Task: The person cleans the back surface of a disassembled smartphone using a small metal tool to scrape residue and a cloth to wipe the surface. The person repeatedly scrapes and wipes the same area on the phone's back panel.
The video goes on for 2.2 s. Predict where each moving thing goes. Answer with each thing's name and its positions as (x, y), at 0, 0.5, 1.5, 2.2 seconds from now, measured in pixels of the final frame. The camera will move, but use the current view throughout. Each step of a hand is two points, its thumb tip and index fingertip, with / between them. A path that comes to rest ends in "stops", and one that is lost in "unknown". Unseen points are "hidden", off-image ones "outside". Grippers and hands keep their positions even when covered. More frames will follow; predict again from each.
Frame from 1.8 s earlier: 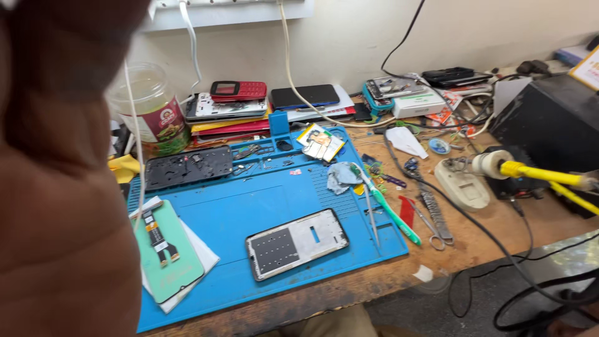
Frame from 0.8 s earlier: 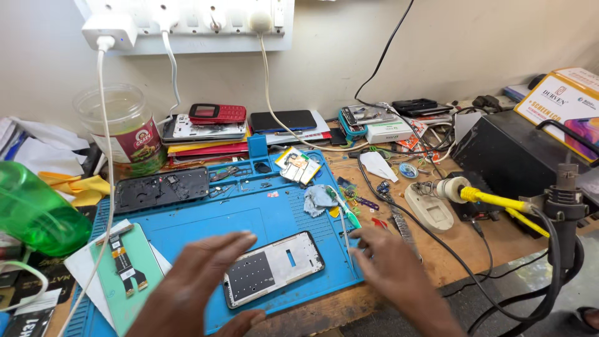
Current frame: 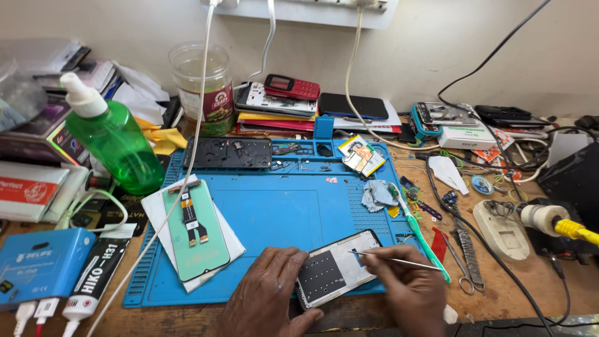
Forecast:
silver and black smartphone frame: (339, 269) (322, 250) (301, 244) (300, 246)
thin metal scraping tool: (398, 261) (336, 248) (284, 264) (290, 262)
right hand: (376, 260)/(377, 252) (340, 255)/(342, 250) (317, 266)/(317, 262) (333, 251)/(335, 246)

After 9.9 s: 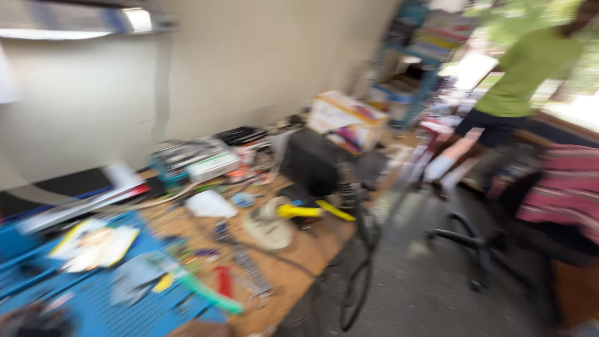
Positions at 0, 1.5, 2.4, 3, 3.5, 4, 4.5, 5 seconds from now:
thin metal scraping tool: hidden (105, 332) (107, 323) (107, 330) outside (97, 306) (86, 322) (69, 316)
left hand: (126, 322)/(138, 288) outside outside outside/(30, 336) outside outside outside outside
right hand: (192, 312)/(201, 309) outside outside/(86, 332) outside outside (77, 327)/(72, 323) outside outside/(53, 335)

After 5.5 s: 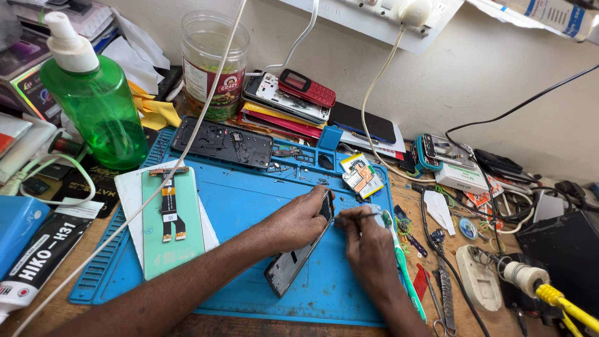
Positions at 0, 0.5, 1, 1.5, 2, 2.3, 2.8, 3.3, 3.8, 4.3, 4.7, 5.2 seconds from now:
thin metal scraping tool: (358, 217) (349, 232) (339, 253) (329, 276) (318, 300) (322, 292) (322, 295) (323, 300) (321, 329) (318, 333) (318, 331) (347, 279)
right hand: (346, 226)/(344, 221) (338, 240)/(339, 233) (328, 254)/(328, 247) (311, 284)/(309, 277) (306, 298)/(306, 292) (311, 292)/(308, 286) (308, 298)/(304, 292) (311, 291)/(309, 286) (309, 306)/(308, 300) (308, 313)/(306, 306) (307, 310)/(303, 302) (338, 274)/(341, 259)

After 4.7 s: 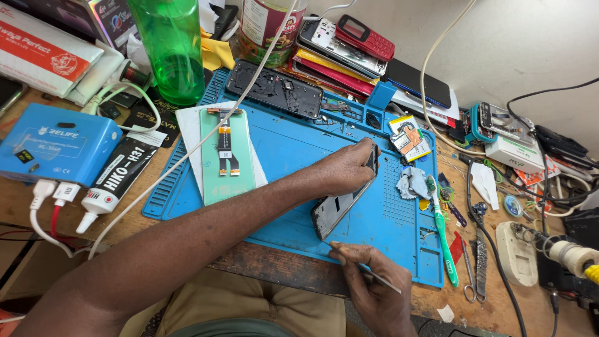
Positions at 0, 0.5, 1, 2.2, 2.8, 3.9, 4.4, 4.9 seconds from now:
silver and black smartphone frame: (345, 196) (341, 201) (345, 192) (336, 189) (335, 190) (335, 194) stops
thin metal scraping tool: (368, 270) (401, 228) (401, 246) stops
small light blue cloth: (413, 183) (413, 183) (413, 183) (359, 208) (355, 214) (355, 177) (353, 159) (353, 155)
left hand: (365, 175)/(369, 162) (367, 172)/(375, 162) (353, 163)/(360, 137) (334, 161)/(335, 129) (332, 162)/(334, 132) stops
right hand: (346, 257)/(343, 248) (379, 228)/(383, 215) (444, 226)/(453, 214) (363, 198)/(364, 198) (352, 198)/(357, 200) (348, 165)/(353, 164) (351, 156)/(356, 158) (349, 151)/(352, 150)

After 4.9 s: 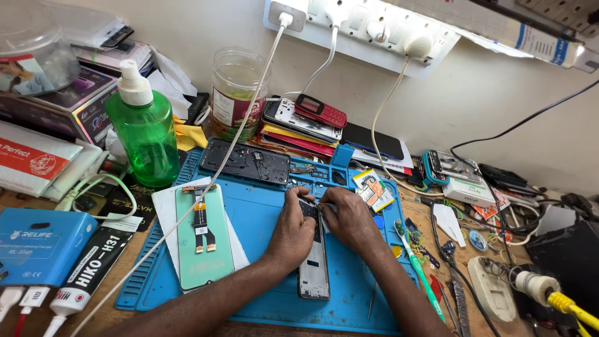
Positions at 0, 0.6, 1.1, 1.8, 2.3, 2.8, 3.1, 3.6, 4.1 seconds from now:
silver and black smartphone frame: (314, 251) (314, 250) (311, 249) (314, 248) (314, 248) (314, 248) (316, 244) (315, 246) (311, 270)
thin metal scraping tool: (372, 300) (372, 300) (372, 300) (372, 300) (372, 300) (372, 300) (372, 300) (377, 271) (381, 270)
small light blue cloth: (327, 209) (330, 226) (333, 274) (339, 269) (342, 302) (340, 301) (376, 241) (387, 233) (387, 233)
left hand: (308, 219)/(306, 193) (307, 220)/(305, 192) (305, 221)/(305, 192) (308, 221)/(306, 193) (309, 220)/(307, 191) (308, 221)/(307, 193) (310, 219)/(309, 192) (316, 213)/(314, 192) (322, 229)/(327, 214)
right hand: (322, 206)/(325, 205) (325, 223)/(327, 222) (331, 274)/(333, 273) (335, 266)/(340, 265) (333, 285)/(337, 285) (333, 279)/(340, 288) (386, 234)/(386, 225) (379, 290)/(379, 259) (386, 307)/(374, 266)

